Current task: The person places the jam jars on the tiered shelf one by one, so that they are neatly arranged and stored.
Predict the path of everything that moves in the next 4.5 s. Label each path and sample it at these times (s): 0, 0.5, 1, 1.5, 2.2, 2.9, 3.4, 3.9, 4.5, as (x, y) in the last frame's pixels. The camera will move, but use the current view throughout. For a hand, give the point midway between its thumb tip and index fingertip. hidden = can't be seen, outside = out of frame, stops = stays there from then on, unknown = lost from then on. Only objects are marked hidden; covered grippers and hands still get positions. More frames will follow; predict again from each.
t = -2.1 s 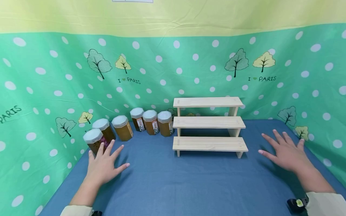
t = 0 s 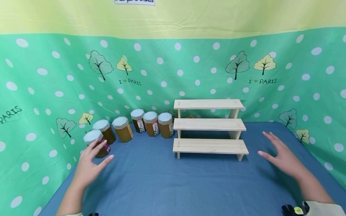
left hand: (106, 149) (98, 145) (93, 142) (89, 141) (85, 140) (84, 139) (86, 138) (89, 137) (91, 139)
right hand: (261, 141) (257, 142) (251, 142) (247, 143) (245, 145) (242, 146) stops

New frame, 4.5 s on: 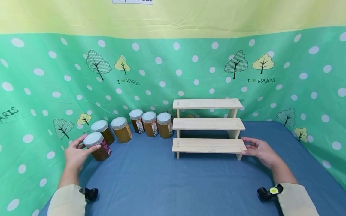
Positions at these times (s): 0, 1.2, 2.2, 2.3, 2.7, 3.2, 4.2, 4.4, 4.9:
jam jar with purple label: (98, 146) (109, 146) (124, 141) (126, 140) (133, 138) (143, 135) (157, 130) (160, 129) (170, 126)
left hand: (89, 139) (100, 137) (116, 133) (118, 132) (125, 129) (135, 126) (152, 120) (155, 118) (166, 116)

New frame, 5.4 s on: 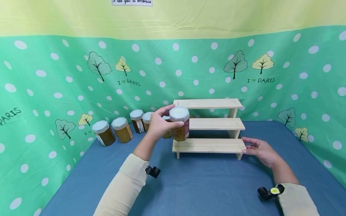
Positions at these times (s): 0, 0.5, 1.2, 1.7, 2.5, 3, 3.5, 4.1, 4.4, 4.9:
jam jar with purple label: (180, 124) (189, 120) (202, 111) (212, 106) (211, 96) (210, 95) (211, 95) (213, 94) (214, 94) (218, 92)
left hand: (177, 113) (188, 109) (200, 100) (212, 93) (211, 84) (210, 84) (210, 87) (208, 91) (209, 91) (213, 95)

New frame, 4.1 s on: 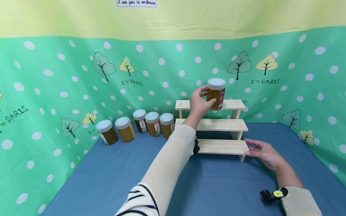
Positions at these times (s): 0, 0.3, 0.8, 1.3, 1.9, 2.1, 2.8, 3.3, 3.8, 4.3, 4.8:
jam jar with purple label: (216, 94) (216, 94) (221, 93) (226, 92) stops
left hand: (211, 91) (211, 92) (216, 96) (222, 100) (221, 102) (220, 105) (213, 111) (202, 115) (189, 116) (178, 119) (166, 119)

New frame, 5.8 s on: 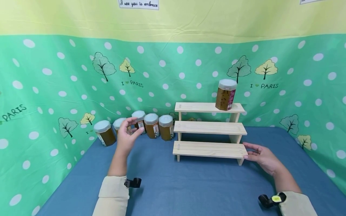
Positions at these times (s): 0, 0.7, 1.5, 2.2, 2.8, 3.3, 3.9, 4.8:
amber jam jar with orange label: (120, 127) (120, 127) (120, 127) (124, 130) (125, 131) (127, 133) (130, 136) (132, 137)
left hand: (137, 123) (120, 123) (117, 126) (118, 124) (117, 126) (120, 127) (122, 129) (125, 130)

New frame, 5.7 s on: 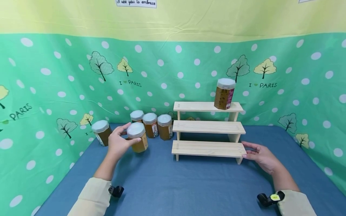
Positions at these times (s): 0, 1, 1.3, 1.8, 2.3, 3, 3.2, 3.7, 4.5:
amber jam jar with orange label: (138, 137) (148, 135) (152, 133) (159, 130) (165, 125) (176, 118) (179, 115) (185, 108) (195, 99)
left hand: (132, 131) (143, 126) (147, 124) (154, 122) (161, 117) (174, 108) (177, 106) (183, 98) (193, 87)

